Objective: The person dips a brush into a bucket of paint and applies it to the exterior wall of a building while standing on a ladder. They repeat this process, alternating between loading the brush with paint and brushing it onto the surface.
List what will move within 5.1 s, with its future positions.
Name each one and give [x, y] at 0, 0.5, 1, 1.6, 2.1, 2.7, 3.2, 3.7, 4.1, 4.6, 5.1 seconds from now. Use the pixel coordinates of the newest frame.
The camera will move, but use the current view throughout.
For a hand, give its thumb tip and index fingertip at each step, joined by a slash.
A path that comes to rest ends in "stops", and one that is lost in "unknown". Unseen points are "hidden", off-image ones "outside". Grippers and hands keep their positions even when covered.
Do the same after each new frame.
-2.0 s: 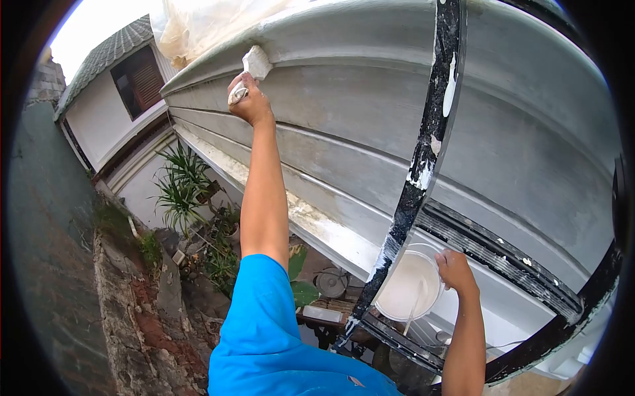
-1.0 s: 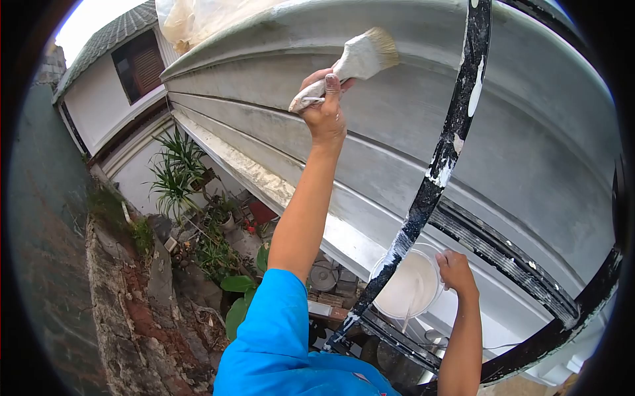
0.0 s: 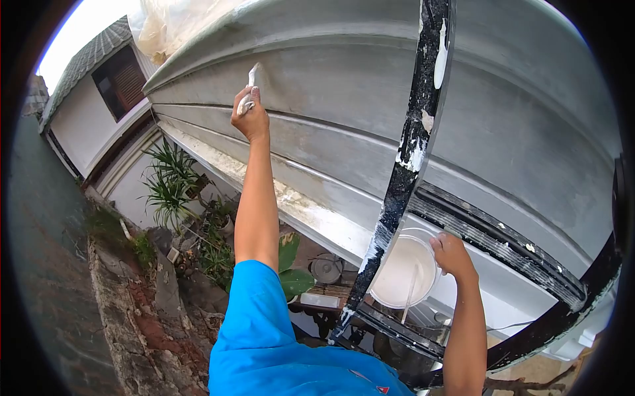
white paintbrush: [252, 86] [363, 126] [318, 129] [280, 140] [371, 217] [378, 221] [355, 247] [385, 267] [407, 262] [402, 261] [411, 253]
left hand: [261, 86]/[256, 87] [356, 138]/[353, 130] [325, 138]/[320, 134] [287, 145]/[282, 144] [373, 229]/[370, 221] [375, 233]/[375, 225] [335, 250]/[342, 245] [370, 261]/[370, 254] [409, 273]/[408, 263] [408, 262]/[402, 255] [415, 244]/[411, 243]

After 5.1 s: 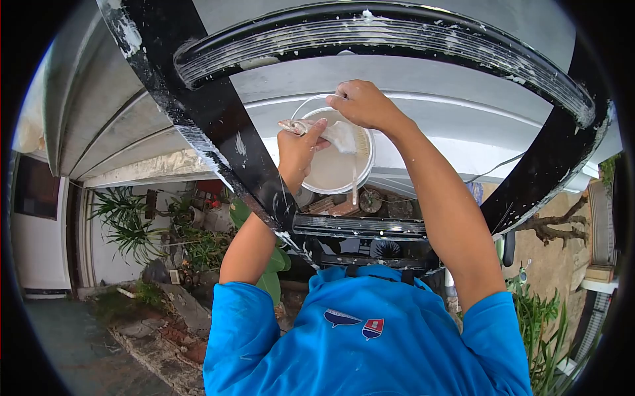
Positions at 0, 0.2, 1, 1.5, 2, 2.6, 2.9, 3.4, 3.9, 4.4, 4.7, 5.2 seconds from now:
white paintbrush: [325, 133] [327, 132] [168, 136] [205, 101] [221, 86] [161, 136] [250, 117] [169, 134] [203, 104] [222, 90] [247, 94] [185, 113]
white paint bucket: [331, 151] [331, 148] [323, 153] [323, 154] [322, 154] [321, 154] [324, 155] [320, 157] [322, 159] [324, 159] stops
left hand: [322, 122]/[320, 123] [320, 122]/[320, 122] [172, 143]/[171, 141] [207, 110]/[204, 108] [234, 91]/[229, 90] [166, 138]/[166, 137] [256, 128]/[250, 124] [174, 136]/[174, 136] [207, 114]/[202, 111] [234, 102]/[228, 98] [266, 95]/[261, 88] [230, 115]/[222, 111]

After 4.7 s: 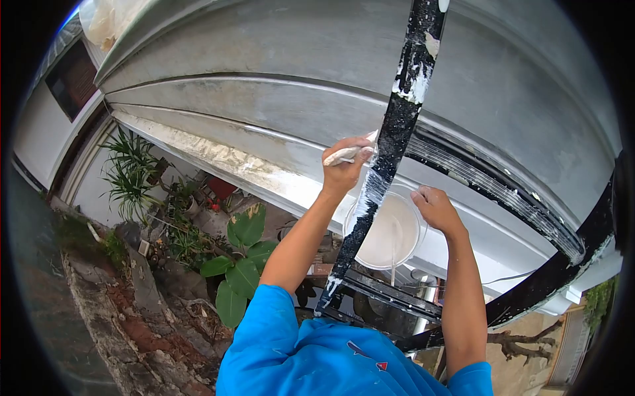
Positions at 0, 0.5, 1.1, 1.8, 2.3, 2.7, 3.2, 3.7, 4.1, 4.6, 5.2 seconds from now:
white paintbrush: [357, 148] [289, 127] [222, 112] [308, 192] [381, 224] [382, 226] [378, 216] [381, 216] [269, 189] [320, 177] [255, 142]
left hand: [372, 159]/[371, 151] [333, 157]/[325, 148] [234, 114]/[229, 114] [294, 199]/[294, 194] [384, 233]/[382, 223] [388, 238]/[384, 230] [382, 212]/[375, 211] [373, 206]/[366, 208] [262, 193]/[261, 191] [314, 184]/[312, 181] [248, 143]/[250, 144]

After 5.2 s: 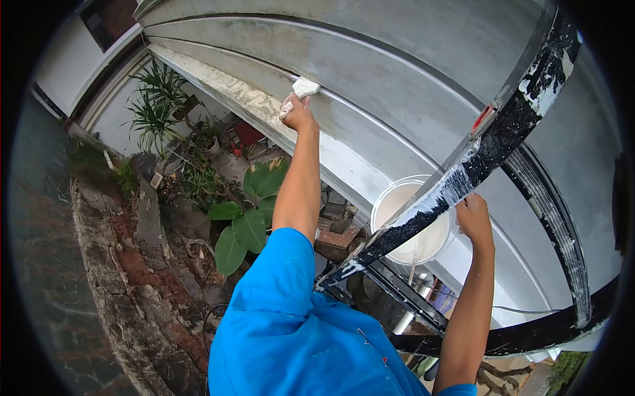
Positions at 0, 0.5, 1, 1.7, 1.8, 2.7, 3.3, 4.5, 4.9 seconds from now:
white paintbrush: [299, 94] [291, 90] [325, 110] [318, 107] [315, 106] [289, 88] [361, 144] [418, 213] [431, 207]
left hand: [292, 94]/[293, 94] [281, 87]/[282, 90] [316, 105]/[314, 108] [310, 102]/[309, 105] [304, 104]/[303, 107] [283, 85]/[281, 87] [349, 139]/[349, 140] [424, 210]/[418, 208] [433, 199]/[429, 198]

